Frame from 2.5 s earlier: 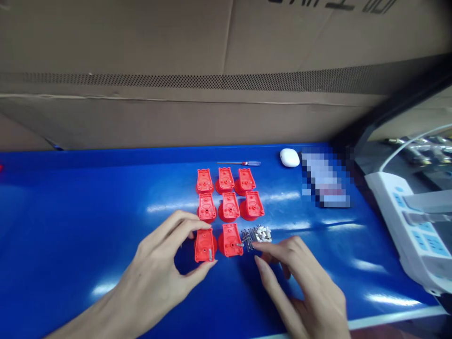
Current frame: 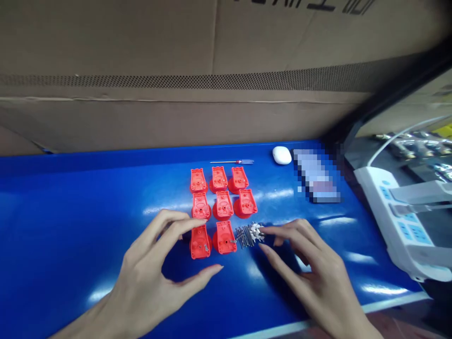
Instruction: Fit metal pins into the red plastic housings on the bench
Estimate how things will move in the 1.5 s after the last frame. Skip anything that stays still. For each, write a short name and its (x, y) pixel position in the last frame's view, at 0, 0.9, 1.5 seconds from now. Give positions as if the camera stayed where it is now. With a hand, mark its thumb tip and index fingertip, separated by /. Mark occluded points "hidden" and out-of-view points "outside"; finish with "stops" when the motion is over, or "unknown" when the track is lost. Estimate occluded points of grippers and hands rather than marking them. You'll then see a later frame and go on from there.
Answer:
right hand: (269, 250)/(262, 233) (272, 244)/(268, 234) (275, 241)/(268, 235)

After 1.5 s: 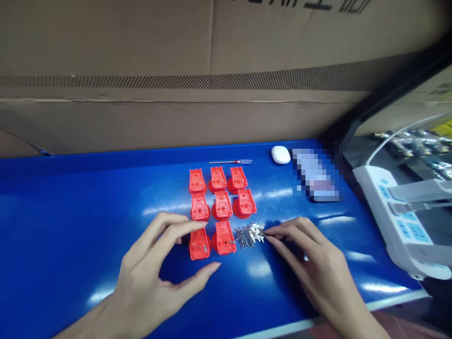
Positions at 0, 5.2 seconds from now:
right hand: (274, 241)/(267, 235) (256, 263)/(260, 258)

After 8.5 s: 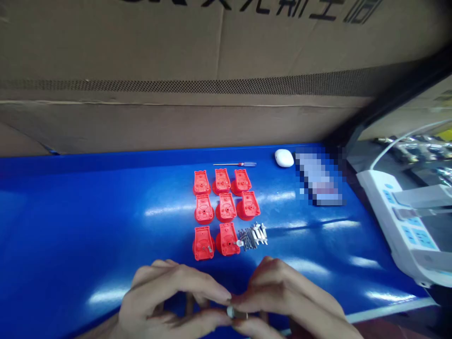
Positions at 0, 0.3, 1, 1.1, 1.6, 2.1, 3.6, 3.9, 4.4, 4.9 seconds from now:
white-headed pin: (231, 312) (231, 281) (214, 254) (214, 254) (211, 256) (212, 252) stops
left hand: (233, 309)/(227, 300) (214, 278)/(215, 254) (204, 253)/(216, 251) (205, 254)/(216, 250) (206, 255)/(217, 254) (210, 255)/(212, 229) stops

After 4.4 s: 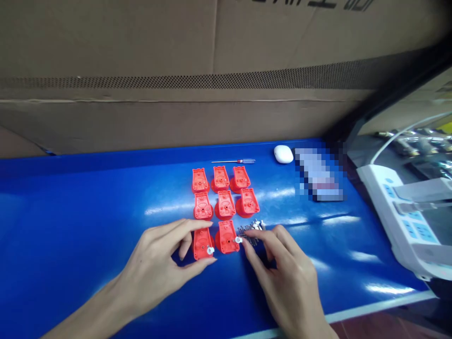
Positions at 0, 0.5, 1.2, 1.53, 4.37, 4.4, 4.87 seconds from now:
left hand: (209, 252)/(210, 223) (208, 253)/(210, 225) (214, 262)/(210, 224) (215, 261)/(210, 224) (189, 274)/(205, 267) (188, 273)/(206, 264) (191, 261)/(201, 254)
right hand: (251, 241)/(246, 235) (252, 241)/(247, 237) (282, 225)/(285, 227) (288, 218)/(291, 216) unknown

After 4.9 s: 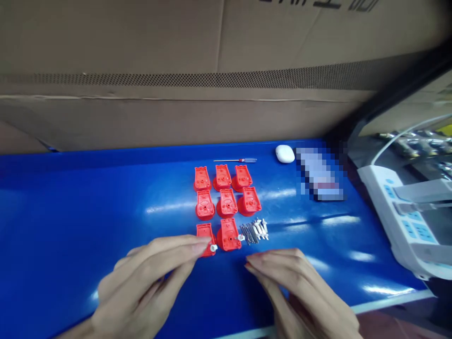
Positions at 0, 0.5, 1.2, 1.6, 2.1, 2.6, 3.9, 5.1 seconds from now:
left hand: (194, 257)/(205, 249) (197, 245)/(206, 243) (199, 243)/(209, 242) (199, 239)/(207, 238) (199, 243)/(205, 244) (195, 246)/(209, 246) (202, 249)/(212, 251) (205, 250)/(209, 233)

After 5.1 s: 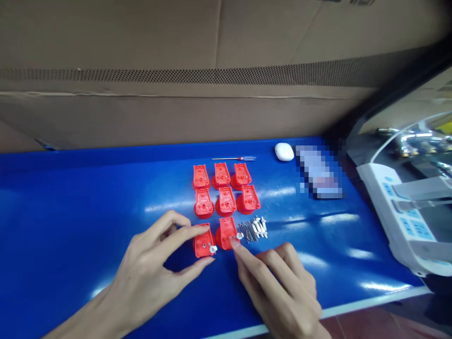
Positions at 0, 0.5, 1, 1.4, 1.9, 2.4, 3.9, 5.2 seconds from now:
red plastic housing: (204, 242) (194, 247) (173, 205) (176, 181) stops
red plastic housing: (227, 233) (224, 238) (192, 235) (176, 216) (177, 213) (176, 207) stops
red plastic housing: (203, 202) (203, 202) (203, 202) (203, 202) (203, 202) (203, 202) (203, 202) (187, 256)
red plastic housing: (201, 176) (201, 176) (201, 176) (201, 176) (201, 176) (201, 176) (201, 176) (203, 231)
white-headed pin: (240, 235) (235, 241) (195, 237) (179, 214) (178, 210) (178, 203) stops
white-headed pin: (213, 249) (199, 251) (173, 203) (181, 174) stops
left hand: (203, 249)/(207, 231) (188, 250)/(193, 232) (179, 214)/(168, 188) (184, 191)/(173, 169) (186, 190)/(176, 168) (182, 191)/(175, 168) unknown
right hand: (245, 257)/(236, 241) (237, 262)/(225, 245) (208, 262)/(195, 249) (185, 238)/(184, 234) (185, 232)/(185, 232) (185, 222)/(185, 223) (228, 199)/(220, 190) (212, 243)/(205, 238)

